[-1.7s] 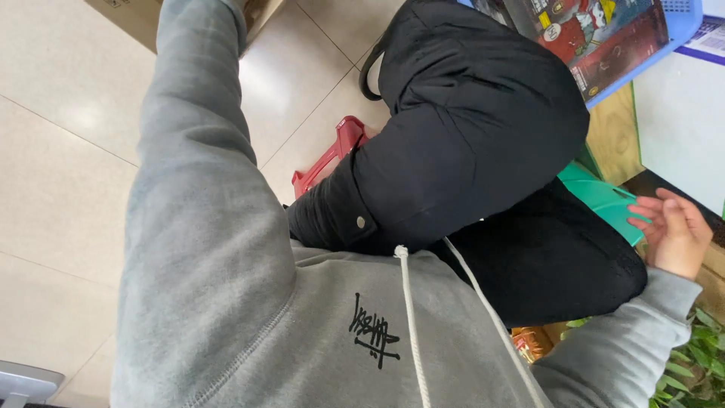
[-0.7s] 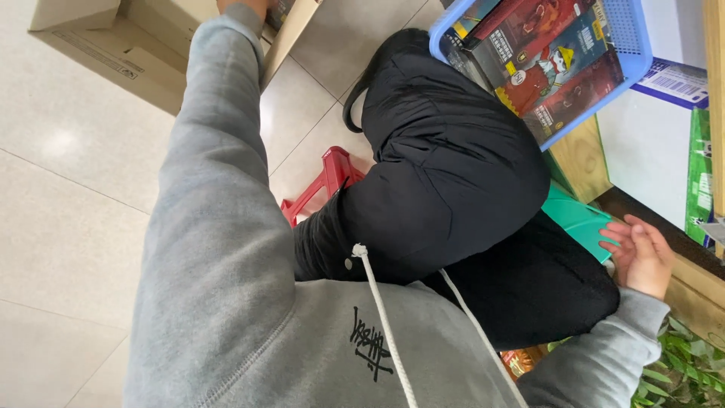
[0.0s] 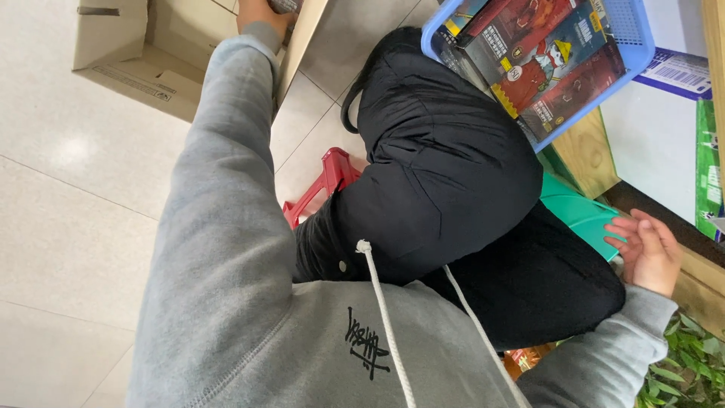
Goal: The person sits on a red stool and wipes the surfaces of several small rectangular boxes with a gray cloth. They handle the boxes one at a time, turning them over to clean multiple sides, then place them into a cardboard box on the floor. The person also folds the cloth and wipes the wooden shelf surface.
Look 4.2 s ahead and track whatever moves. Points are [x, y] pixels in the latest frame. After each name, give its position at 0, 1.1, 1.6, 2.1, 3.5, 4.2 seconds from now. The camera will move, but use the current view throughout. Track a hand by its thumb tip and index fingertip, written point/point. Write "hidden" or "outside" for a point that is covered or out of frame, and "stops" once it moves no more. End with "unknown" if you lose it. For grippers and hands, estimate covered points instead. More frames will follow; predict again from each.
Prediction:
red and black product box: [285, 6] outside outside outside outside outside
open cardboard box: [176, 48] [259, 46] [287, 58] [499, 121] stops
left hand: [301, 12]/outside [338, 30]/outside [317, 59]/[339, 27] [374, 6]/outside outside outside
right hand: [641, 222]/[631, 214] [648, 228]/[638, 218] [650, 236]/[642, 225] [646, 214]/[649, 192] outside/[716, 197] outside

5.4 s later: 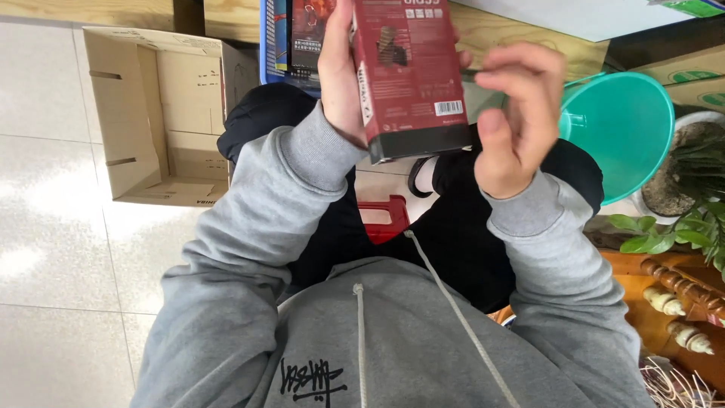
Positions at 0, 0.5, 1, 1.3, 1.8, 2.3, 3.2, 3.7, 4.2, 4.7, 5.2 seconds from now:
red and black product box: [410, 74] [405, 69] [446, 51] [456, 71] [417, 62] [400, 67] [413, 118] [407, 121] [399, 109] [401, 105] [393, 98]
gray cloth: hidden hidden hidden outside outside [516, 0] [431, 54] [431, 53] [416, 39] [411, 30] [411, 32]
left hand: outside/[434, 12] [392, 48]/[432, 10] [464, 131]/outside [472, 139]/outside [428, 82]/outside [388, 19]/outside [397, 10]/[430, 19] [387, 17]/[408, 22] [371, 11]/[378, 29] [382, 13]/[385, 45] [368, 5]/[348, 43]
right hand: [488, 117]/[475, 86] [438, 158]/[423, 107] unknown

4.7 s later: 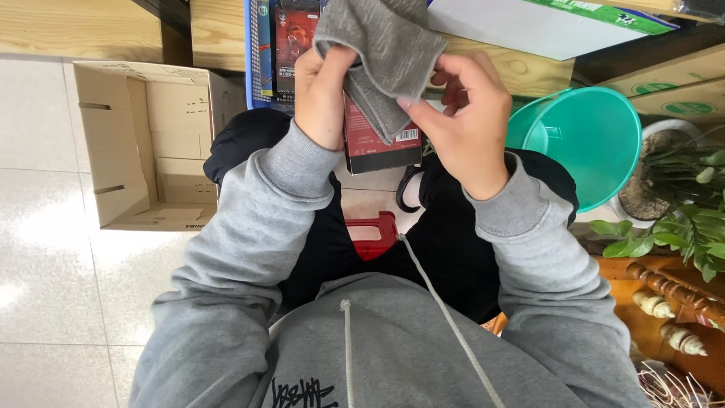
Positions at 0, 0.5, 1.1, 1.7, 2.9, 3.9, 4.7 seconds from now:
red and black product box: [376, 125] [370, 119] [360, 110] [357, 92] outside outside outside
gray cloth: [383, 57] [383, 58] [358, 58] [368, 40] [470, 28] [442, 17] outside
left hand: [354, 42]/[359, 70] [341, 35]/[325, 70] [311, 23]/[326, 42] [358, 43]/[359, 54] outside [460, 4]/outside outside
right hand: [407, 89]/[428, 68] [411, 98]/[418, 93] [406, 104]/[395, 105] [385, 97]/[388, 96] outside outside outside

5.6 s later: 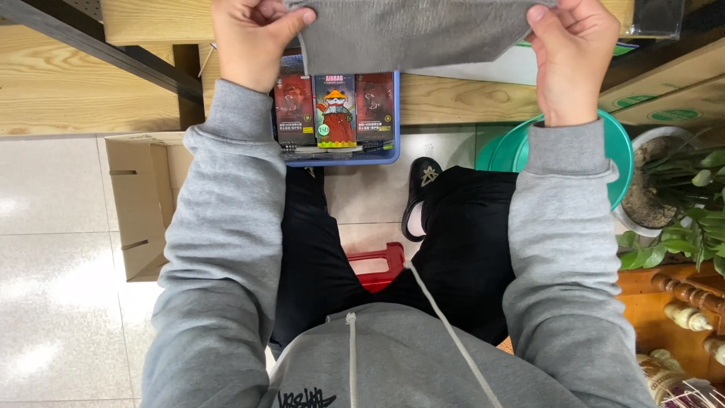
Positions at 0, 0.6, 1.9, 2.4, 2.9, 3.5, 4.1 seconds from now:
gray cloth: [413, 34] [418, 36] [487, 11] [438, 2] [433, 5] outside outside
left hand: [314, 7]/[290, 16] outside/[290, 16] [410, 9]/outside outside outside [431, 0]/outside [423, 8]/outside
right hand: [531, 9]/[541, 2] outside/[560, 1] outside outside outside [457, 0]/outside outside

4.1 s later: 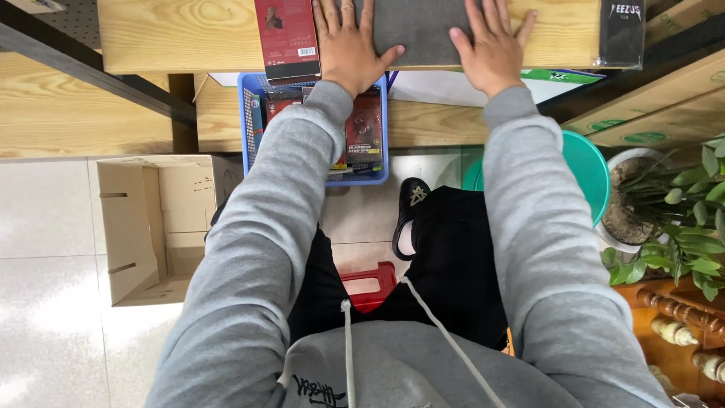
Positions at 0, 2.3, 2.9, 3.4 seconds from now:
gray cloth: [421, 31] [429, 36] [441, 73] [377, 118]
left hand: [404, 44]/outside [406, 36]/[375, 5] [344, 64]/[352, 49] [287, 94]/[253, 124]
right hand: [454, 29]/outside [463, 31]/outside [519, 69]/[514, 47] [477, 92]/[475, 114]

